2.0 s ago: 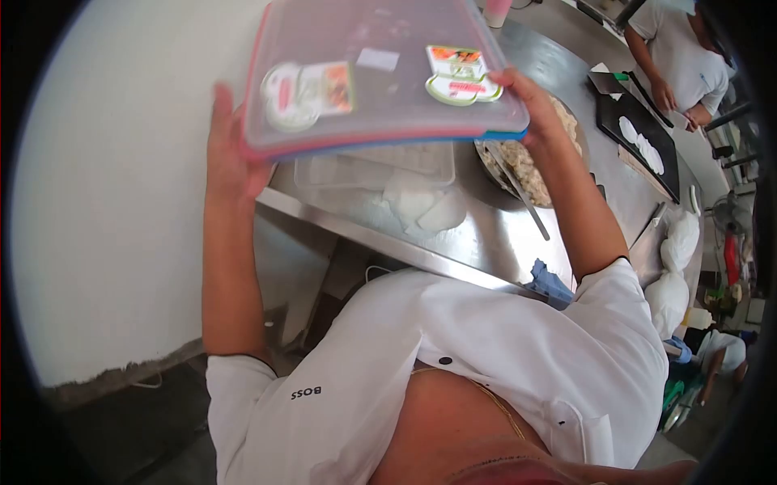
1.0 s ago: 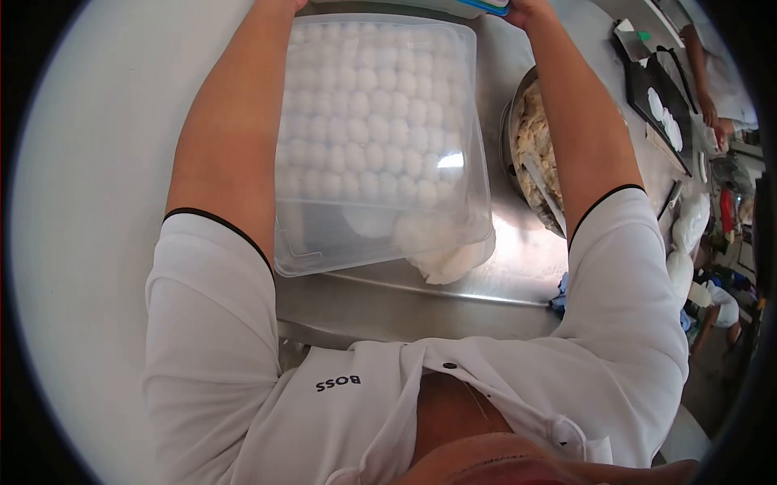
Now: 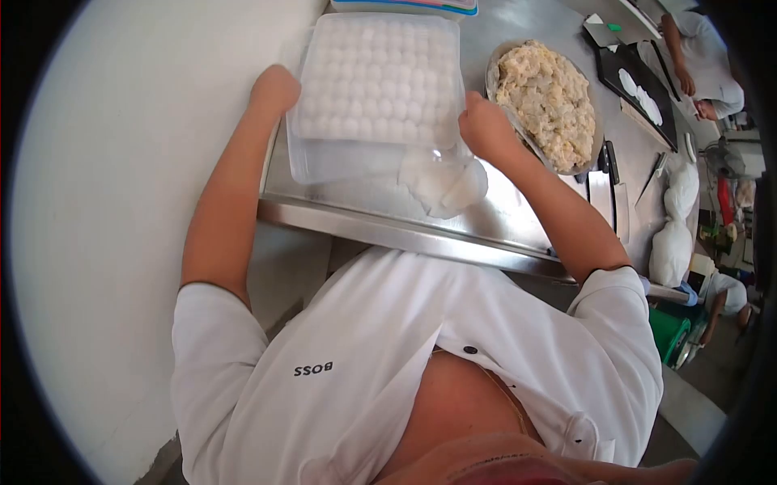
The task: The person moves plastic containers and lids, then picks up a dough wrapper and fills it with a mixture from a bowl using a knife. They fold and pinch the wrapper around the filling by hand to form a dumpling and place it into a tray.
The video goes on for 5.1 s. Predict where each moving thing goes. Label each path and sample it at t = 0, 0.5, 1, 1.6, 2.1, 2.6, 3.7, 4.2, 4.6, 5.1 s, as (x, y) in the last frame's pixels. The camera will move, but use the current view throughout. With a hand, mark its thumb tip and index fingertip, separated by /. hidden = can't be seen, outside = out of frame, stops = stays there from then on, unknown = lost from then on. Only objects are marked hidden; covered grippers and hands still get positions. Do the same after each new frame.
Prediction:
clear plastic tray: (378, 97) (379, 73) (381, 99) (372, 105) (374, 102) (374, 101) (382, 98) (382, 98) (382, 98) (382, 68)
plastic container full of white dumplings: (379, 80) (379, 80) (379, 80) (373, 112) (374, 107) (374, 105) (381, 102) (381, 102) (381, 102) (381, 73)
round white dough wrapper: hidden hidden hidden (375, 153) (375, 153) (375, 153) (377, 156) (431, 164) (443, 180) (506, 212)
pile of white dough wrappers: (442, 182) (442, 182) (442, 182) (442, 182) (442, 182) (442, 182) (443, 195) (458, 200) (465, 203) (465, 203)
left hand: (288, 86)/(283, 92) (300, 80)/(297, 86) (302, 70)/(289, 75) (362, 155)/(339, 154) (355, 145)/(338, 141) (364, 144)/(353, 137) (367, 143)/(358, 144) (416, 162)/(407, 159) (418, 152)/(419, 143) (353, 122)/(349, 122)
right hand: (467, 110)/(472, 104) (455, 112)/(467, 88) (470, 162)/(471, 152) (447, 155)/(458, 144) (439, 135)/(451, 131) (448, 162)/(445, 149) (449, 184)/(438, 177) (448, 171)/(444, 150) (453, 167)/(447, 159) (506, 198)/(501, 191)

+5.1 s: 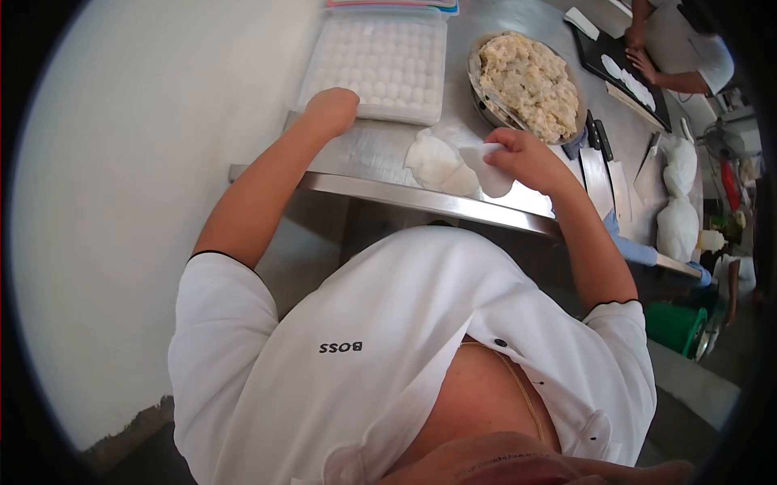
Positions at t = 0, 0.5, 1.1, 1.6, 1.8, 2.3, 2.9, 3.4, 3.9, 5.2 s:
round white dough wrapper: (490, 169) (493, 181) (500, 185) (513, 179) (512, 168) (539, 137) (492, 118) (479, 82) (469, 101) (476, 110)
slim metal table knife: (507, 113) (507, 113) (507, 113) (507, 113) (507, 113) (513, 120) (521, 130) (519, 109) (508, 93) (511, 112)
left hand: (351, 108)/(347, 109) (357, 109)/(354, 108) (366, 103)/(360, 98) (475, 103)/(478, 112) (511, 130)/(521, 142) (523, 116)/(524, 125) (498, 100)/(499, 112) (479, 75)/(472, 87) (472, 71)/(467, 84) (477, 72)/(479, 87)
right hand: (489, 155)/(485, 152) (495, 165)/(492, 162) (497, 175)/(495, 169) (517, 159)/(501, 147) (520, 150)/(511, 141) (553, 124)/(547, 122) (544, 148)/(554, 144) (540, 121)/(528, 107) (535, 108)/(525, 101) (539, 132)/(529, 120)

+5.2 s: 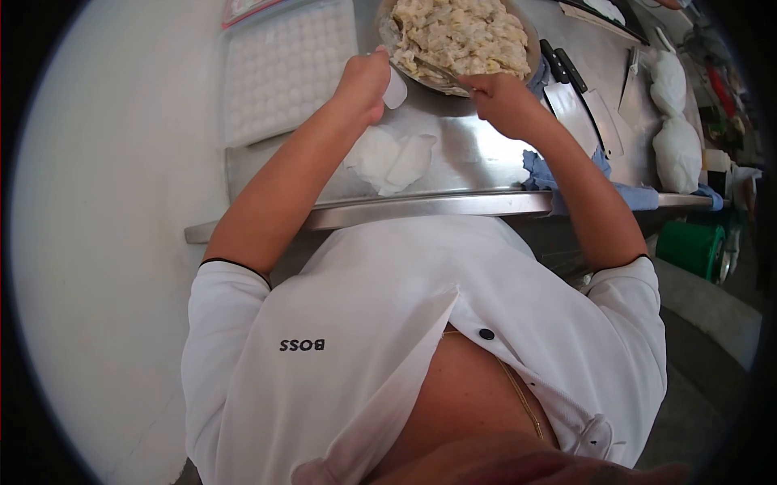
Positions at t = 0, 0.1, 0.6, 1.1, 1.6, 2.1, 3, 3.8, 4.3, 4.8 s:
round white dough wrapper: (393, 87) (393, 86) (392, 77) (379, 81) (388, 95) (398, 79) (389, 100) (379, 102) (377, 108) (384, 126)
slim metal table knife: (442, 72) (440, 75) (431, 96) (454, 83) (436, 79) (437, 84) (453, 100) (509, 129) stops
left hand: (382, 43)/(394, 57) (378, 42)/(392, 57) (368, 41)/(384, 47) (359, 46)/(376, 50) (369, 55)/(385, 67) (380, 46)/(394, 49) (341, 59)/(385, 56) (347, 79)/(381, 80) (396, 110)/(390, 92) (397, 119)/(393, 108)
right hand: (475, 90)/(462, 78) (471, 96)/(458, 81) (483, 132)/(468, 108) (492, 110)/(478, 92) (468, 93)/(459, 83) (479, 108)/(470, 96) (448, 117)/(447, 92) (409, 104)/(411, 103) (415, 108)/(412, 108) (408, 121)/(407, 116)

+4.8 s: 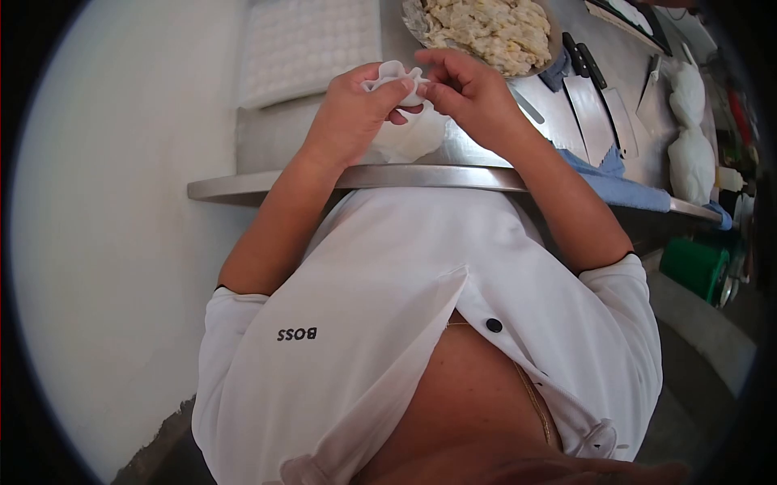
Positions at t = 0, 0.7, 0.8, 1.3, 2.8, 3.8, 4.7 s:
round white dough wrapper: (399, 85) (389, 105) (396, 108) (336, 103) (349, 131) (324, 124) (313, 109)
left hand: (413, 77)/(410, 70) (400, 99)/(394, 84) (398, 98)/(390, 81) (332, 87)/(344, 81) (334, 113)/(336, 105) (301, 112)/(333, 100) (290, 105)/(312, 94)
right hand: (424, 82)/(423, 78) (420, 106)/(418, 101) (418, 106)/(416, 98) (355, 95)/(362, 87) (354, 114)/(363, 108) (324, 106)/(329, 102) (319, 83)/(323, 90)

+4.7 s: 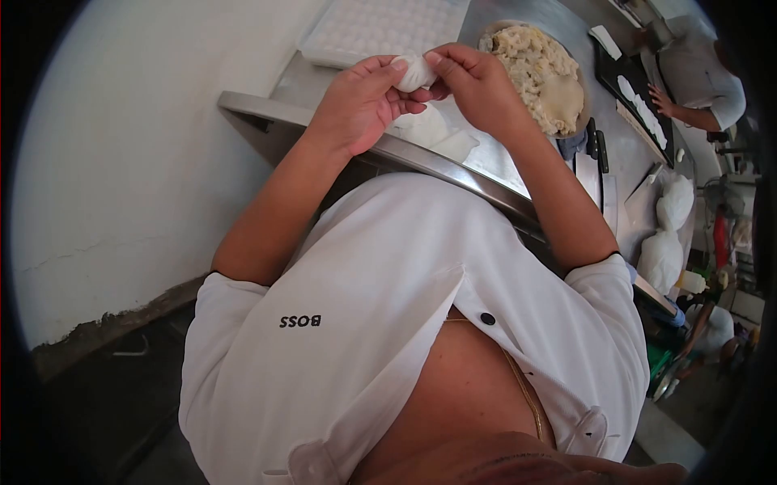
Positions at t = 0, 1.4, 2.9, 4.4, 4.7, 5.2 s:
round white dough wrapper: (414, 73) hidden outside stops
pile of white dough wrappers: (435, 133) (435, 133) (422, 118) (432, 129) stops
round white dough wrapper: hidden hidden hidden (431, 56) (403, 45) (406, 44)
round white dough wrapper: hidden hidden hidden (473, 76) (475, 79) (481, 57)
left hand: (398, 59)/(417, 62) (342, 59)/(334, 51) (385, 72)/(385, 69) (412, 41)/(425, 48) (406, 39)/(406, 45) (452, 29)/(452, 45)
right hand: (429, 57)/(423, 65) outside (452, 130)/(451, 122) (487, 67)/(479, 65) (488, 66)/(480, 64) (501, 53)/(486, 47)

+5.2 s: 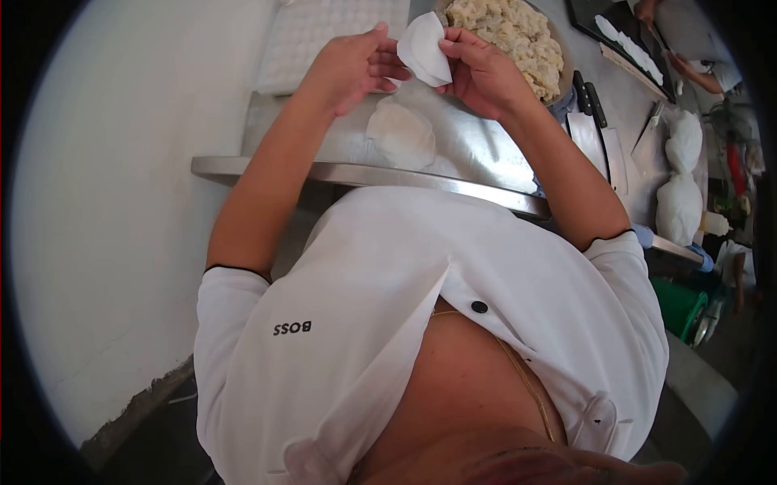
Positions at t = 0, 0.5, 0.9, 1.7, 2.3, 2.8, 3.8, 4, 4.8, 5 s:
slim metal table knife: hidden hidden hidden (484, 83) (478, 78) (479, 76) (467, 81) (479, 78) (479, 78) hidden
round white dough wrapper: (425, 50) (412, 74) (415, 53) (398, 66) (419, 67) (435, 73) (440, 72) (426, 55) (439, 44) (438, 45)
left hand: (384, 30)/(392, 46) (403, 61)/(408, 56) (380, 54)/(387, 54) (396, 65)/(399, 81) (420, 33)/(424, 44) (435, 36)/(440, 45) (432, 35)/(445, 42) (409, 20)/(427, 29) (409, 1)/(444, 10) (404, 5)/(442, 12)
right hand: (445, 39)/(428, 37) (419, 65)/(418, 70) (448, 37)/(438, 41) (514, 112)/(511, 102) (508, 99)/(501, 94) (513, 99)/(504, 90) (503, 120)/(494, 103) (510, 117)/(501, 95) (484, 90)/(490, 78) (458, 74)/(468, 54)

